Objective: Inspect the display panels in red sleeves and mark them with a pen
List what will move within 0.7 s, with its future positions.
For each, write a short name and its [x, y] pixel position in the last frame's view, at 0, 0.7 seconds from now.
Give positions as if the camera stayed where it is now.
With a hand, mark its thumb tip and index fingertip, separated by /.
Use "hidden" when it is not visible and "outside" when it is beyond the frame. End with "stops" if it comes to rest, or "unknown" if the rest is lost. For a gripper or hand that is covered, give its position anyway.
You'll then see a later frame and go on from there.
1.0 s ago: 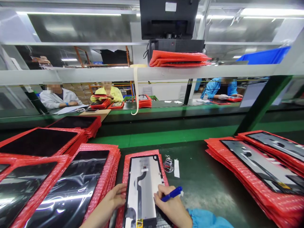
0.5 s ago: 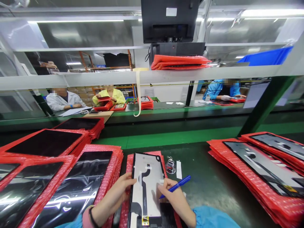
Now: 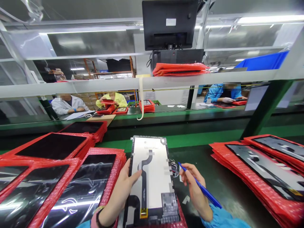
blue pen: [200, 186] [210, 173]
display panel with protective film: [152, 181] [151, 163]
left hand: [142, 168]/[138, 157] [135, 152]/[127, 139]
right hand: [186, 169]/[182, 167] [183, 163]/[179, 151]

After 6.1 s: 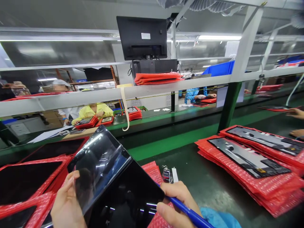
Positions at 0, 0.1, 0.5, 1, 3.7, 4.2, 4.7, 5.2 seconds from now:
blue pen: [188, 212] [190, 212] [192, 208] [187, 207] [195, 162] [189, 154] [188, 154] [174, 159]
display panel with protective film: [119, 187] [119, 187] [116, 184] [126, 186] [147, 190] [148, 191] [152, 196] [155, 198]
right hand: [156, 211]/[158, 213] [161, 203]/[160, 218] [157, 194]/[166, 217] [156, 197]/[152, 204] [174, 153]/[180, 147] [172, 150]/[176, 144] [169, 151]/[173, 145] [160, 155]/[163, 147]

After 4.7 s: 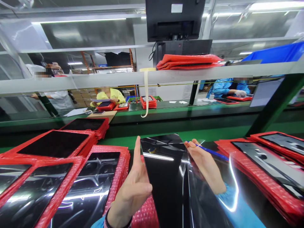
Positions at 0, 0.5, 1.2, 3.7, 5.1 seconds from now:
blue pen: [213, 153] [196, 154] [190, 163] [183, 197] [188, 184]
display panel with protective film: [166, 182] [173, 190] [160, 196] [82, 199] [89, 197]
red bubble-wrap sleeve: [146, 210] [146, 210] [146, 210] [84, 201] [91, 198]
right hand: [190, 145]/[194, 140] [179, 147]/[183, 140] [178, 158]/[178, 158] [176, 187]/[165, 192] [174, 179]/[176, 190]

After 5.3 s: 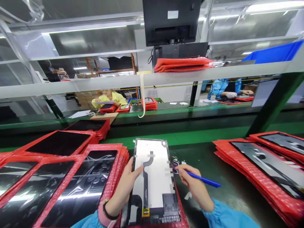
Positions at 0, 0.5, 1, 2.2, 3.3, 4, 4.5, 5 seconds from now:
blue pen: [200, 179] [212, 171] [205, 169] [204, 172] [202, 163] [193, 166] [214, 177] [195, 178]
display panel with protective film: [152, 182] [155, 166] [146, 156] [144, 158] [145, 145] [149, 150] [166, 149] [138, 144]
left hand: [144, 165]/[142, 156] [139, 146]/[135, 134] [129, 144]/[123, 133] [128, 146]/[122, 135] [136, 156]/[138, 147] [158, 188]/[164, 189] [130, 147]/[128, 150] [102, 144]/[105, 142]
right hand: [178, 168]/[175, 171] [182, 153]/[172, 153] [174, 157]/[168, 153] [172, 155]/[170, 167] [184, 137]/[176, 132] [174, 162]/[169, 147] [193, 167]/[181, 144] [170, 161]/[163, 141]

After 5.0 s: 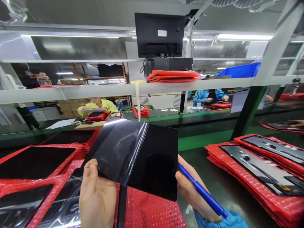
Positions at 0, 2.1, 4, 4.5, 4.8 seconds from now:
blue pen: [202, 191] [196, 210] [211, 188] [204, 171] [202, 169]
display panel with protective film: [138, 157] [137, 179] [147, 181] [160, 179] [159, 178]
left hand: [95, 161]/[97, 158] [104, 171]/[109, 173] unknown
right hand: [174, 174]/[164, 152] [157, 204]/[154, 192] [186, 183]/[195, 184] [184, 164]/[193, 161] [183, 162]/[191, 158]

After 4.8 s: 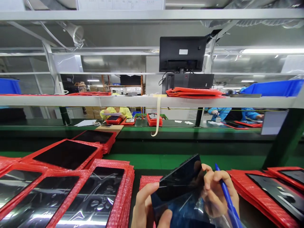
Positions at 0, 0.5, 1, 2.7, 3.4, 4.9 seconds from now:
blue pen: [228, 197] [229, 197] [231, 186] [191, 196] outside hidden
display panel with protective film: [178, 195] [178, 198] [184, 200] [162, 220] [159, 221] [82, 215]
red bubble-wrap sleeve: [148, 184] [148, 184] [148, 184] [148, 184] [166, 216] [86, 218]
right hand: [205, 184]/[214, 181] [199, 180]/[208, 177] [206, 177]/[214, 174] [185, 186]/[184, 184] [173, 225]/[168, 212] unknown

